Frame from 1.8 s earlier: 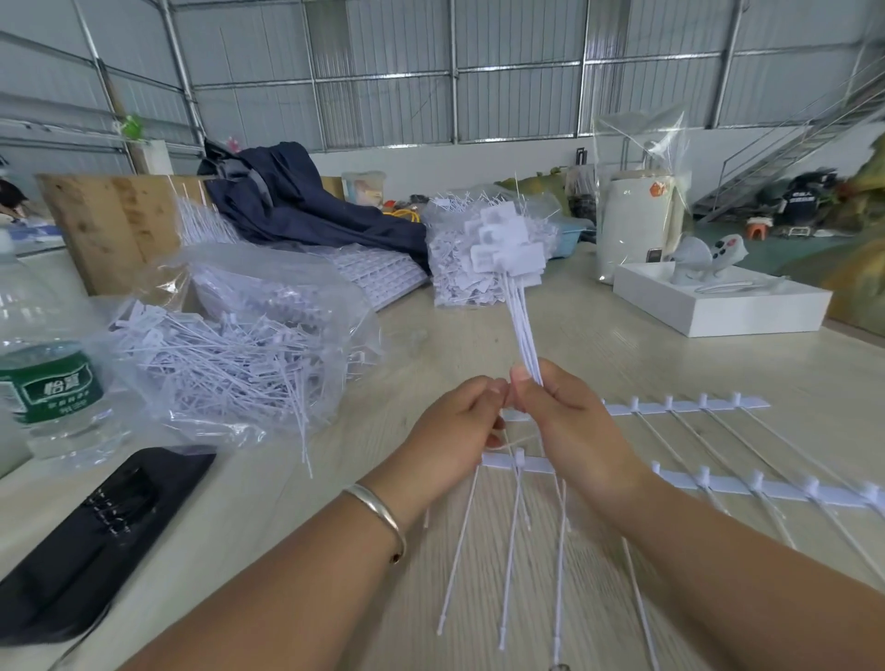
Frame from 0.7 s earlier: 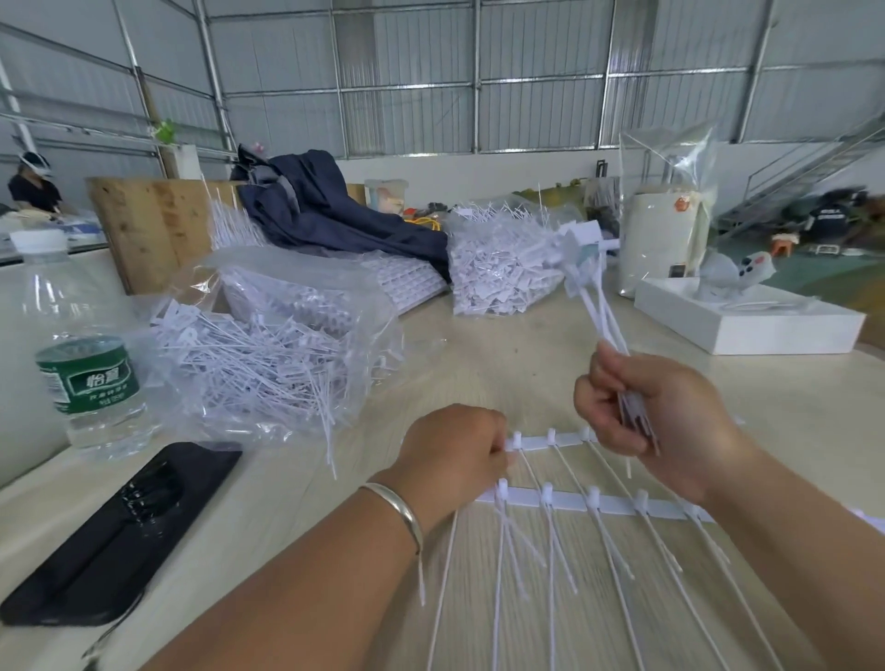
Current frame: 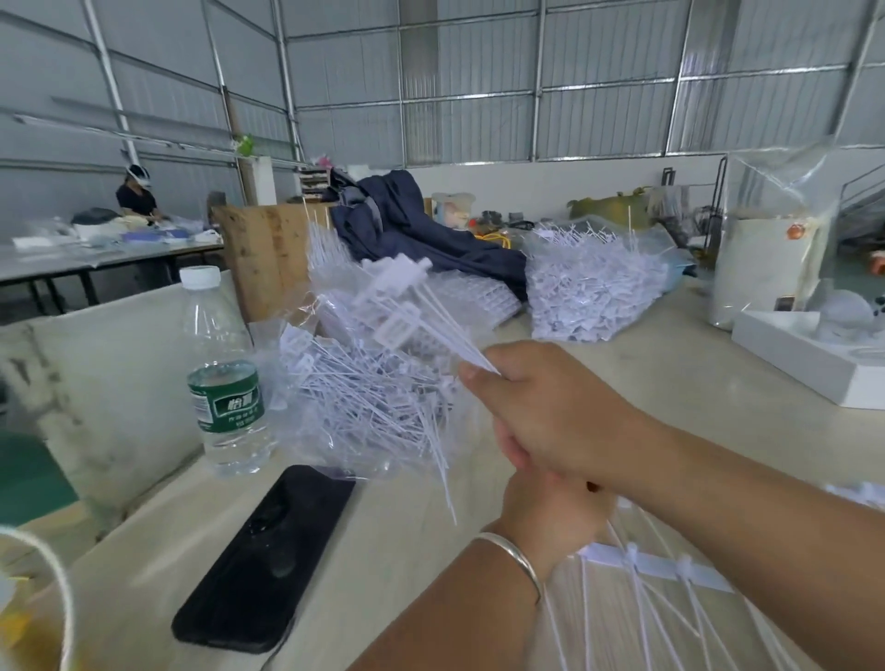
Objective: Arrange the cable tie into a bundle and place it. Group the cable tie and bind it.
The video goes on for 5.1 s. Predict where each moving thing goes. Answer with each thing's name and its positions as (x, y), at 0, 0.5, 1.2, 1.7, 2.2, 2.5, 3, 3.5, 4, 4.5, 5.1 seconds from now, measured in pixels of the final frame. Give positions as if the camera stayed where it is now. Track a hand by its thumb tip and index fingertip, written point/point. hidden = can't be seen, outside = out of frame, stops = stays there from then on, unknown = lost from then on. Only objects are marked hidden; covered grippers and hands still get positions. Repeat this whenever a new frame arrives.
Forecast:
strip of white cable ties: hidden hidden (672, 498) (729, 444) (730, 472) (722, 468) (721, 465) (738, 493) (702, 486) (711, 520) (701, 481)
right hand: (456, 358)/(501, 402) (403, 360)/(429, 341) (667, 467)/(654, 411) (743, 460)/(718, 433) (725, 462)/(679, 446) (696, 451)/(739, 504) (716, 453)/(711, 494) (708, 489)/(689, 525) (693, 465)/(724, 510) (694, 490)/(715, 522) (702, 465)/(746, 503)

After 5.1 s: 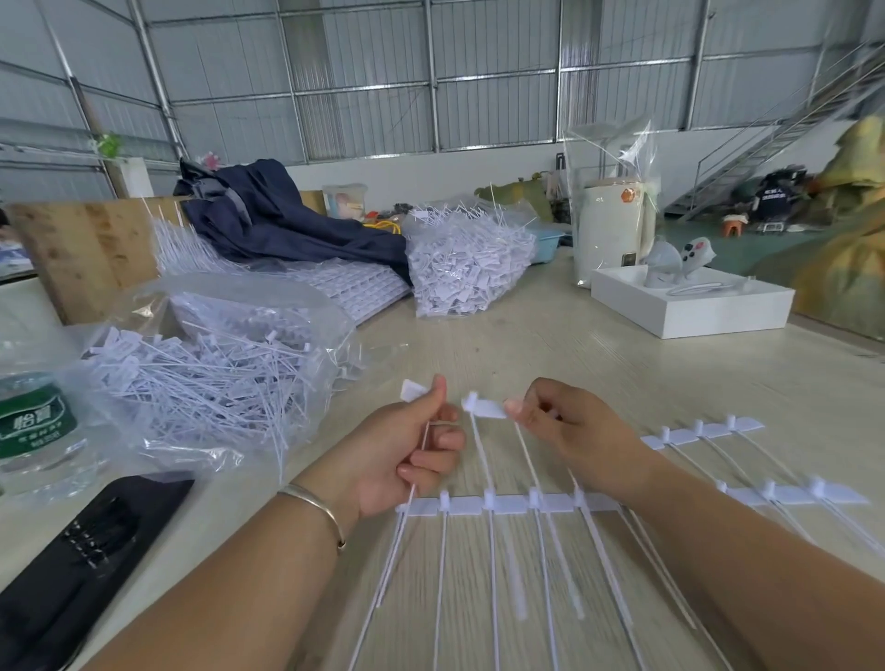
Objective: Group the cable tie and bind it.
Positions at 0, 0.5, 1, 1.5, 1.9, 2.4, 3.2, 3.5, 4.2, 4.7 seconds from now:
strip of white cable ties: (501, 411) (507, 406) (505, 402) (500, 384) (511, 393) (507, 417) (511, 393) (517, 397) (511, 391) (509, 414)
bundle of white cable ties: (422, 436) (436, 425) (439, 425) (451, 420) (427, 407) (435, 408) (417, 399) (458, 402) (452, 404) (442, 409)
left hand: (450, 376)/(452, 417) (474, 419)/(464, 415) (481, 417)/(453, 418) (492, 402)/(484, 406) (478, 423)/(429, 409) (506, 411)/(485, 428) (478, 404)/(440, 411) (523, 414)/(517, 415) (485, 390)/(464, 409) (508, 396)/(467, 413)
right hand: (505, 397)/(545, 424) (516, 398)/(531, 422) (518, 403)/(524, 429) (512, 394)/(513, 419) (517, 385)/(540, 413) (509, 405)/(536, 420) (521, 396)/(531, 408) (517, 411)/(501, 418) (522, 386)/(539, 397) (511, 407)/(532, 408)

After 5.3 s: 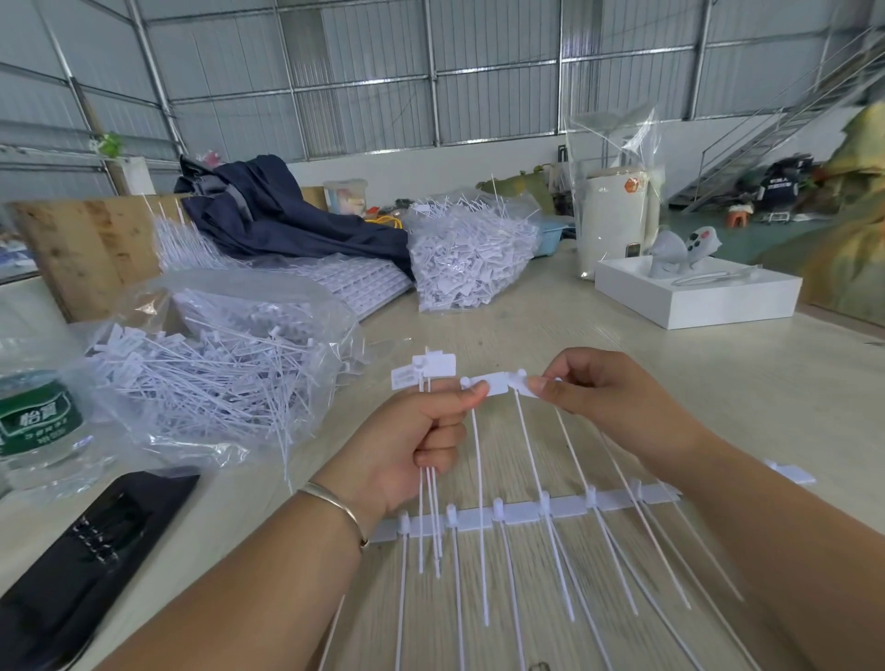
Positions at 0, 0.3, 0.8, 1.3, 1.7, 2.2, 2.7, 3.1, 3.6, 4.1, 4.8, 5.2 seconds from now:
strip of white cable ties: (516, 383) (517, 383) (509, 374) (506, 404) (515, 381) (519, 393) (512, 372) (512, 378) (513, 384) (516, 381) (518, 399) (517, 405)
bundle of white cable ties: (425, 390) (426, 390) (445, 384) (434, 391) (428, 395) (428, 389) (407, 381) (417, 382) (458, 391) (428, 384) (417, 395) (425, 401)
left hand: (491, 394)/(463, 396) (492, 393)/(465, 396) (505, 390)/(482, 398) (474, 371)/(457, 394) (483, 384)/(451, 404) (497, 376)/(454, 396) (472, 374)/(433, 388) (479, 386)/(440, 394) (513, 408)/(498, 416) (489, 409)/(464, 397) (477, 383)/(455, 395) (487, 414)/(458, 410)
right hand: (527, 376)/(549, 395) (527, 377)/(544, 398) (512, 386)/(515, 403) (504, 392)/(529, 399) (527, 375)/(530, 380) (529, 379)/(530, 374) (523, 364)/(573, 396) (521, 367)/(576, 393) (496, 390)/(534, 423) (516, 378)/(536, 379) (526, 390)/(538, 396) (521, 395)/(530, 400)

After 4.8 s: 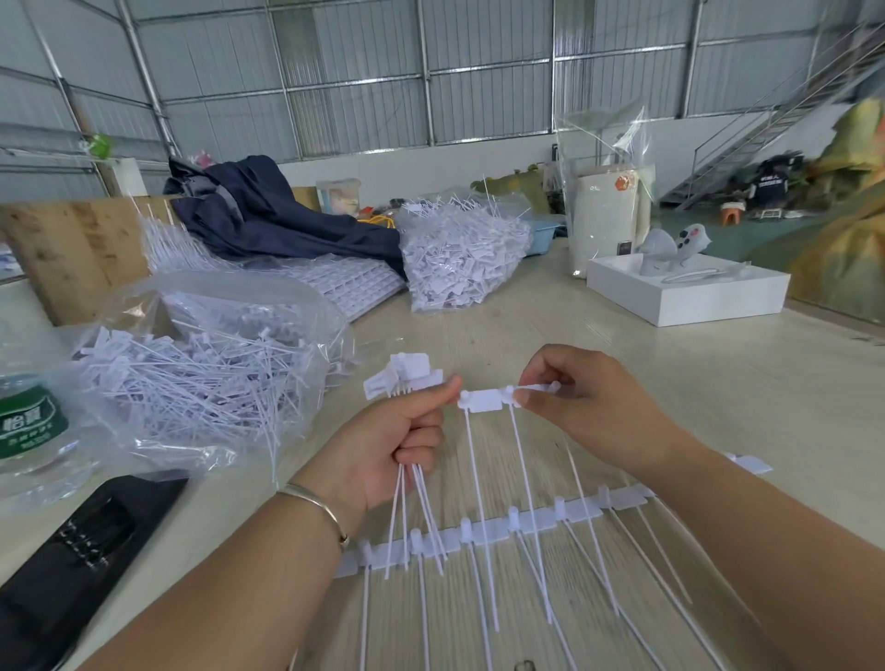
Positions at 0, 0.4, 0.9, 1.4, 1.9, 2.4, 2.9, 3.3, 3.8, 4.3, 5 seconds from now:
strip of white cable ties: (506, 397) (504, 404) (500, 388) (506, 370) (521, 366) (511, 394) (504, 383) (503, 369) (501, 369) (535, 371) (519, 401)
bundle of white cable ties: (405, 394) (413, 401) (405, 391) (430, 374) (406, 381) (422, 389) (418, 381) (415, 375) (435, 383) (427, 382) (425, 387)
left hand: (465, 382)/(443, 395) (474, 413)/(446, 409) (459, 374)/(433, 396) (477, 350)/(468, 395) (453, 356)/(432, 377) (456, 365)/(442, 398) (478, 388)/(443, 393) (479, 376)/(437, 390) (480, 368)/(473, 391) (477, 383)/(441, 391) (487, 374)/(450, 403)
right hand: (513, 388)/(526, 394) (509, 394)/(518, 398) (512, 378)/(539, 391) (493, 390)/(500, 405) (522, 366)/(533, 389) (520, 394)/(519, 406) (509, 382)/(501, 387) (510, 371)/(522, 385) (505, 376)/(512, 387) (547, 381)/(535, 375) (525, 399)/(510, 392)

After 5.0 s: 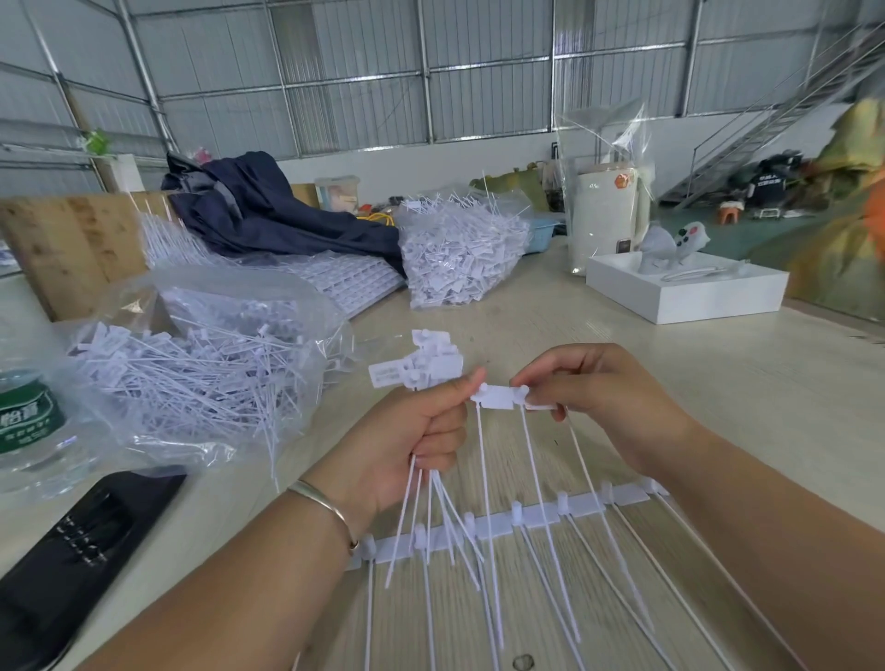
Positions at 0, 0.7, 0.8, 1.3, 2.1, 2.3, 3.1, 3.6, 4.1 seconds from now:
strip of white cable ties: (519, 397) (523, 369) (528, 364) (508, 386) (562, 424) (537, 377) (502, 412) (510, 389) (520, 372)
bundle of white cable ties: (425, 383) (425, 372) (442, 374) (443, 384) (451, 401) (444, 402) (436, 391) (428, 388) (454, 385)
left hand: (487, 370)/(450, 399) (484, 367)/(439, 396) (499, 376)/(458, 406) (494, 391)/(457, 408) (505, 448)/(464, 426) (495, 439)/(455, 420) (488, 386)/(486, 404) (489, 386)/(445, 397) (511, 390)/(491, 403)
right hand: (525, 396)/(510, 388) (534, 377)/(540, 369) (534, 375)/(534, 370) (515, 387)/(514, 382) (545, 420)/(531, 419) (541, 384)/(535, 377) (523, 421)/(513, 402) (530, 390)/(525, 380) (520, 384)/(513, 386)

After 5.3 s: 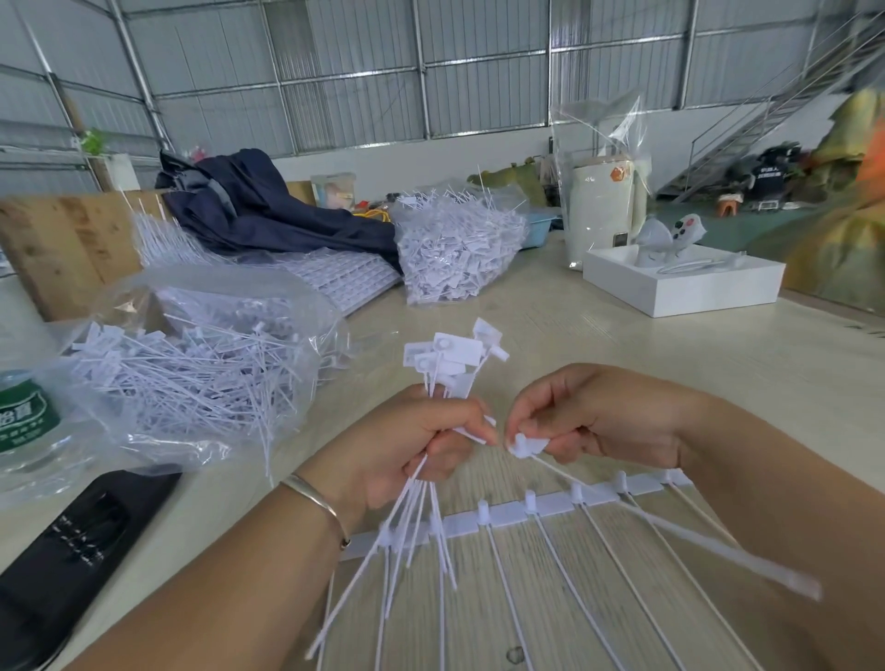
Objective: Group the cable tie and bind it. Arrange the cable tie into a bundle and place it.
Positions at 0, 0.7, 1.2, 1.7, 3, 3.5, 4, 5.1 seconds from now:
strip of white cable ties: (528, 445) (504, 357) hidden hidden hidden hidden hidden hidden
bundle of white cable ties: (444, 387) (448, 389) (427, 373) (395, 368) (100, 320) hidden hidden hidden
strip of white cable ties: (523, 509) (523, 509) (523, 509) (523, 509) (523, 509) (523, 509) (523, 509) (513, 468)
left hand: (495, 436)/(476, 426) (504, 382)/(504, 403) (466, 355)/(486, 369) (413, 309)/(446, 357) unknown
right hand: (517, 436)/(508, 444) (507, 362)/(511, 352) (513, 356)/(511, 389) (439, 395)/(417, 439) (168, 345)/(227, 349) (267, 346)/(272, 308) (356, 308)/(342, 303) (486, 472)/(470, 456)

